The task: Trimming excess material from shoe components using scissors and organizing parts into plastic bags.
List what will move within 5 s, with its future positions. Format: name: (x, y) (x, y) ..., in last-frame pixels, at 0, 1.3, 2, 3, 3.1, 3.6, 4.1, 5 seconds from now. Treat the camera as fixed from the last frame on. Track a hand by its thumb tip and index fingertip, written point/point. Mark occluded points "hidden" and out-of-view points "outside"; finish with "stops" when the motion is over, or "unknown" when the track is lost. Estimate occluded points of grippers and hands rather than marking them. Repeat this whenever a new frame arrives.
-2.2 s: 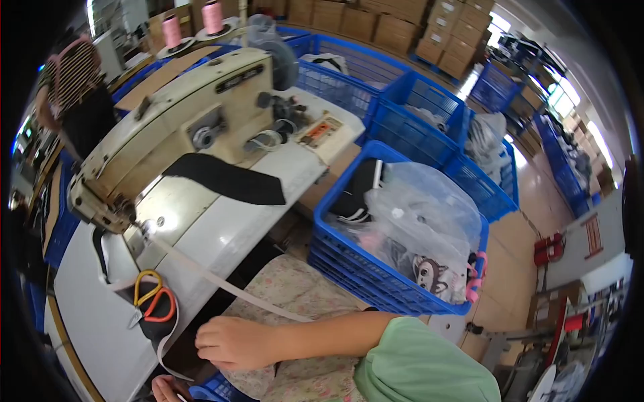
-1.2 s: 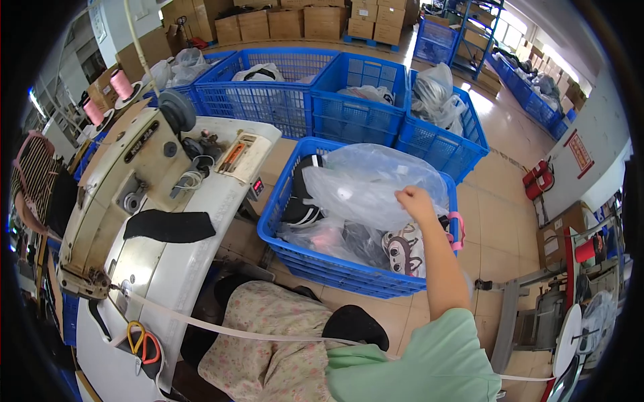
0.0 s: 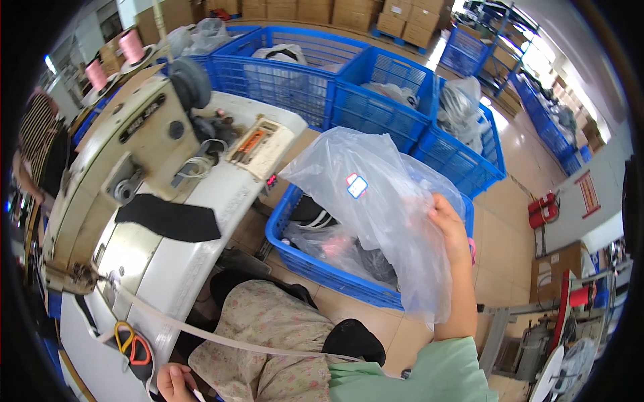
clear plastic bag with label: (377, 211) (212, 329) outside outside outside outside outside outside
left hand: (175, 367)/(183, 369) outside outside outside stops
right hand: (429, 210)/(424, 205) (206, 299)/(205, 279) outside outside outside outside outside outside

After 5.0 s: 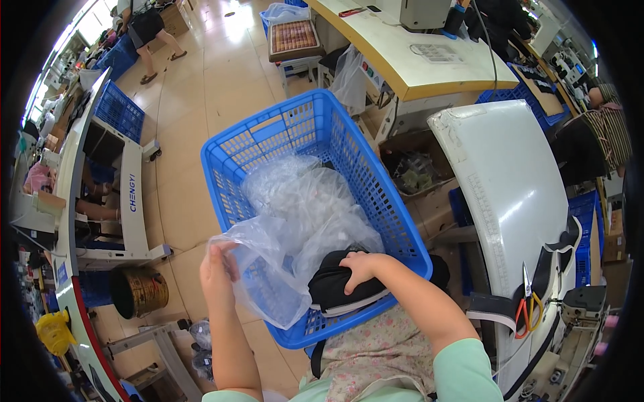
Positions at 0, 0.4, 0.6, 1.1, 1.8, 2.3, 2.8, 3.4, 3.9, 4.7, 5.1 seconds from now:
clear plastic bag with label: (264, 271) (264, 270) (271, 268) (298, 273) (300, 280) (302, 279) (266, 266) (325, 265) (307, 266) (314, 260) (318, 254)
stack of black white-edged fabric pieces: (344, 281) (344, 282) (346, 281) (354, 274) (355, 282) (357, 282) (372, 274) (370, 305) (319, 288) (309, 255) (306, 251)
left hand: (211, 245)/(236, 247) (214, 244)/(236, 245) (218, 242)/(239, 244) (291, 261)/(284, 257) (327, 278)/(318, 284) (324, 279)/(318, 285) (236, 229)/(250, 235) (322, 272)/(320, 258) (409, 325)/(435, 304) (374, 297)/(386, 290) (259, 235)/(271, 253)
right hand: (350, 295)/(342, 266) (355, 301)/(343, 270) (354, 301)/(343, 269) (371, 283)/(375, 253) (360, 287)/(372, 266) (357, 292)/(360, 274) (401, 297)/(398, 257) (387, 323)/(399, 276) (351, 299)/(362, 257) (307, 260)/(312, 233) (299, 258)/(305, 244)

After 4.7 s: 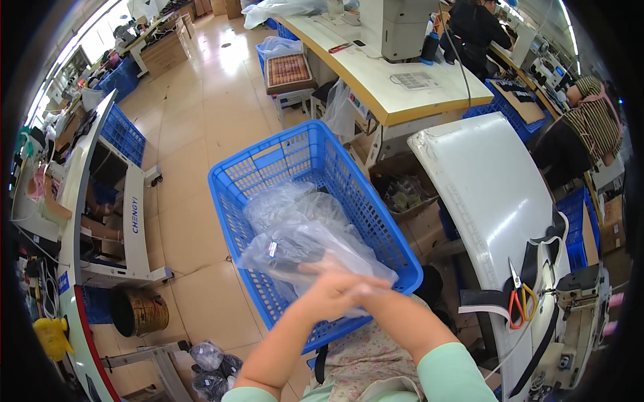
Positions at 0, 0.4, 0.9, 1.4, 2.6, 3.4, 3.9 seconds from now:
clear plastic bag with label: (312, 261) (315, 263) (298, 264) (303, 262) (311, 261) (304, 259) (295, 275)
stack of black white-edged fabric pieces: (307, 266) (304, 265) (287, 272) (290, 265) (291, 254) (291, 254) hidden
stack of black white-edged fabric pieces: hidden (357, 280) (357, 280) (357, 280) (337, 300) (346, 297) (316, 250)
left hand: (366, 289)/(376, 285) (262, 247)/(274, 264) (236, 260)/(256, 262) (252, 255)/(269, 250) (258, 251)/(274, 249) (255, 242)/(271, 240) (261, 240)/(276, 237)
right hand: (305, 274)/(309, 251) (298, 273)/(303, 261) (287, 270)/(288, 255) (295, 251)/(296, 244) (351, 307)/(348, 282) (370, 304)/(355, 283) (338, 270)/(338, 241)

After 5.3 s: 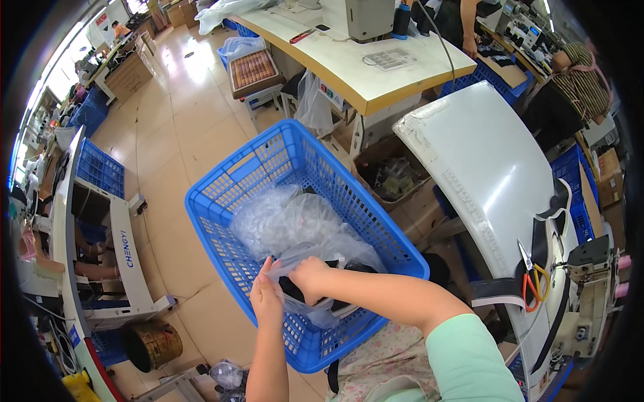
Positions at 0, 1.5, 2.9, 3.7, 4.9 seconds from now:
stack of black white-edged fabric pieces: (357, 276) (357, 276) (357, 276) (357, 276) (348, 294)
left hand: (260, 274)/(270, 261) (257, 273)/(275, 264) (257, 262)/(270, 252) (271, 265)/(284, 260) (233, 256)/(252, 259)
right hand: (316, 296)/(304, 280) (293, 288)/(291, 280) (291, 278)/(291, 267) (299, 270)/(304, 263) (360, 302)/(345, 279)

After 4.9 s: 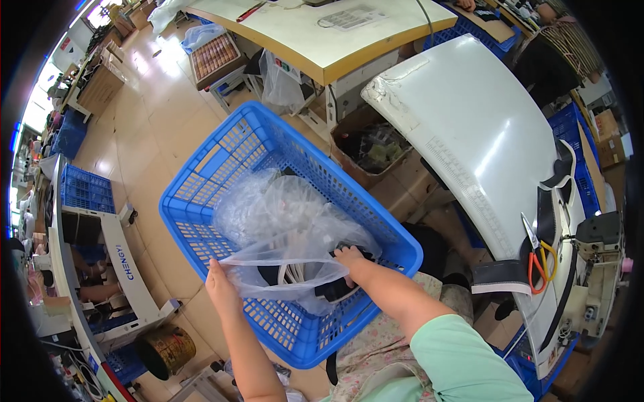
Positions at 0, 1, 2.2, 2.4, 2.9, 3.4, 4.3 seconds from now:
clear plastic bag with label: (287, 271) (300, 289) (308, 293) (310, 296) (307, 289) (301, 289) (300, 282)
stack of black white-edged fabric pieces: (342, 276) (294, 273) (309, 270) (322, 262) (301, 277) (296, 266) (308, 268)
left hand: (210, 261)/(231, 259) (243, 253)/(259, 258) (269, 261)/(275, 261) (271, 259)/(278, 256) (264, 261)/(273, 262) (254, 264)/(264, 261) (253, 270)/(259, 267)
right hand: (355, 284)/(338, 261) (339, 277)/(331, 255) (316, 285)/(309, 274) (312, 290)/(298, 283) (289, 288)/(265, 281) (290, 270)/(294, 254) (290, 243)/(290, 236)

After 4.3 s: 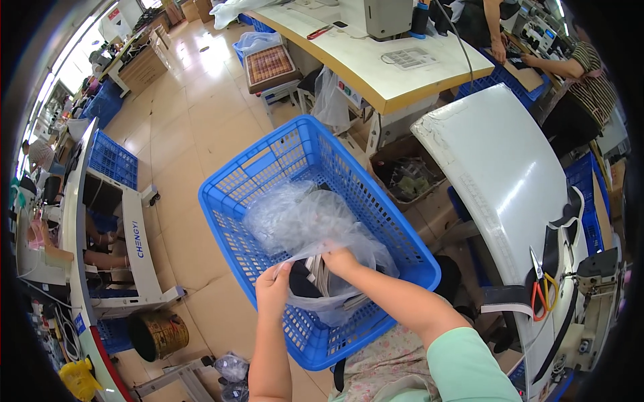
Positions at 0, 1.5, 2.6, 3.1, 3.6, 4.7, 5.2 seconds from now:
clear plastic bag with label: (324, 286) (326, 281) (302, 269) (301, 265) (296, 268) (301, 271) (303, 269)
stack of black white-edged fabric pieces: (332, 276) (326, 274) (323, 260) stops
stack of black white-edged fabric pieces: hidden (403, 284) (403, 284) (362, 280) (359, 273) (357, 286) (358, 289)
left hand: (287, 266)/(291, 265) (278, 265)/(285, 268) (241, 248)/(251, 248) (248, 251)/(255, 250) (242, 258)/(250, 258) (245, 261)/(253, 260) (247, 260)/(255, 259)
right hand: (319, 251)/(320, 244) (315, 275)/(325, 268) (328, 247)/(331, 250) (356, 275)/(356, 268) (363, 291)/(361, 270) (373, 301)/(359, 285) (365, 292)/(355, 290)

